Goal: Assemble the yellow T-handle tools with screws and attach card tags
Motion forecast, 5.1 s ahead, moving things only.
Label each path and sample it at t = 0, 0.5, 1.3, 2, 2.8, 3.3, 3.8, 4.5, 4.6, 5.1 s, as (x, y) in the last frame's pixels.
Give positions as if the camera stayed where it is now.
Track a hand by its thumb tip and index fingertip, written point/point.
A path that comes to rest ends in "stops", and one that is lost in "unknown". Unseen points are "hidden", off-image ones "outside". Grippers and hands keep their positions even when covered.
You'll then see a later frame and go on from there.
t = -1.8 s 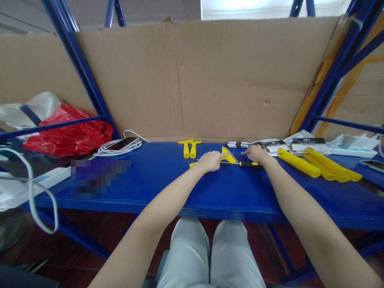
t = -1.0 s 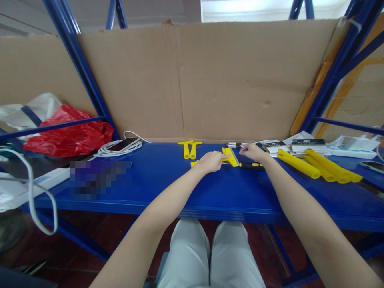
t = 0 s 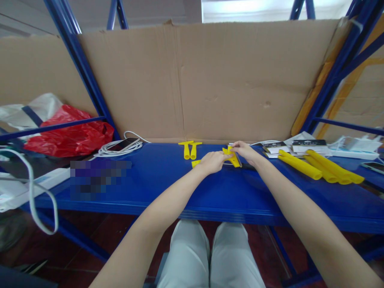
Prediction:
yellow T-handle scraper: (217, 161) (215, 157) (214, 156) (214, 156) (209, 158) (211, 161) stops
left hand: (222, 160)/(233, 156) (218, 157)/(225, 150) (216, 156)/(222, 146) (217, 158)/(223, 145) (217, 152)/(221, 151) (220, 155)/(219, 154) (220, 156)/(219, 154) (221, 156)/(220, 154) stops
right hand: (230, 149)/(231, 147) (228, 151)/(229, 147) (225, 151)/(228, 150) (222, 149)/(226, 152) (251, 154)/(247, 153) (249, 157)/(246, 157) (248, 158)/(248, 160) (236, 153)/(236, 152) (229, 151)/(233, 148) (226, 151)/(229, 147)

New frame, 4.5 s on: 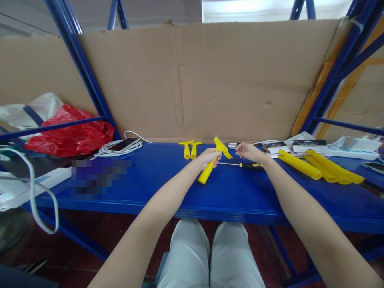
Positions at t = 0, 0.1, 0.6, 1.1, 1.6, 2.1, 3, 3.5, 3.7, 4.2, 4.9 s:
black and yellow screwdriver: (242, 166) (242, 166) (242, 166) (242, 166) (242, 166) (242, 166) (242, 166) (242, 166) (242, 166) (242, 165) (259, 140)
left hand: (221, 156)/(220, 154) (222, 157)/(221, 154) (223, 157)/(222, 154) (223, 155)/(221, 153) (222, 155)/(221, 152) (223, 154)/(222, 151) (223, 154)/(223, 151) (221, 153)/(218, 150) (220, 152)/(216, 150) (215, 150)/(213, 148) (214, 150)/(212, 148)
right hand: (236, 153)/(236, 151) (229, 151)/(233, 148) (226, 151)/(229, 147) (225, 149)/(229, 146) (225, 147)/(229, 145) (226, 145)/(227, 142) (226, 146)/(226, 145) (234, 147)/(236, 149) (245, 160)/(247, 158) (260, 171)/(254, 164) (274, 129)/(279, 132)

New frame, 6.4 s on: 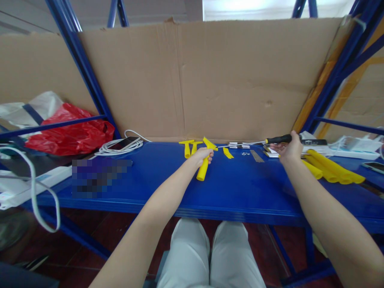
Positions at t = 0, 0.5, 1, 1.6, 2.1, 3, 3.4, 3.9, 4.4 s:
black and yellow screwdriver: (266, 141) (267, 141) (268, 143) (268, 144) (268, 144) (267, 143) (264, 139) (260, 138) (258, 140)
right hand: (292, 134)/(286, 136) (293, 134)/(287, 137) (292, 137)/(288, 140) (290, 139)/(288, 142) (291, 139)/(288, 142) (290, 136)/(286, 139) (290, 128)/(284, 136) (290, 130)/(279, 135) (285, 128)/(283, 136)

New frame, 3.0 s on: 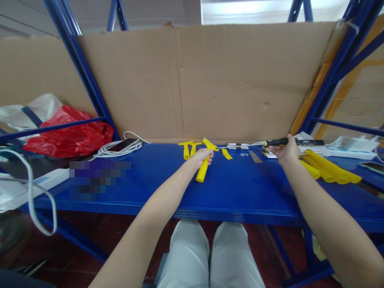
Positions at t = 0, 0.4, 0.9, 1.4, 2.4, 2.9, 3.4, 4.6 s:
black and yellow screwdriver: (265, 143) (262, 140) (259, 139) (257, 141) (254, 141) stops
left hand: (213, 154)/(212, 151) (211, 153)/(210, 151) (209, 153)/(209, 151) (208, 153)/(210, 151) stops
right hand: (288, 137)/(284, 140) (288, 129)/(282, 136) (288, 130)/(277, 136) (283, 129)/(280, 136) (284, 132)/(279, 137) (282, 133)/(281, 138) (281, 131)/(280, 138) (281, 128)/(281, 139)

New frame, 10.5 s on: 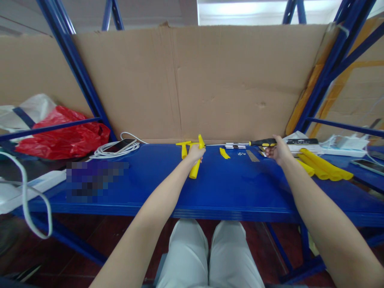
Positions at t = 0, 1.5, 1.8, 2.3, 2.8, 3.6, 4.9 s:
yellow T-handle scraper: (197, 158) (202, 161) (207, 164) (208, 166) (210, 166) (209, 166) (207, 158)
black and yellow screwdriver: (251, 143) (229, 161) stops
left hand: (204, 150)/(206, 149) (209, 156)/(209, 143) (211, 161)/(219, 152) (212, 162)/(219, 154) (213, 163)/(221, 154) (213, 163)/(221, 154) (211, 157)/(218, 149)
right hand: (272, 135)/(267, 142) (245, 162)/(250, 159) (246, 158)/(249, 157) (244, 154)/(237, 155) (239, 154)/(237, 155) (241, 154)/(238, 155) (221, 150)/(221, 151)

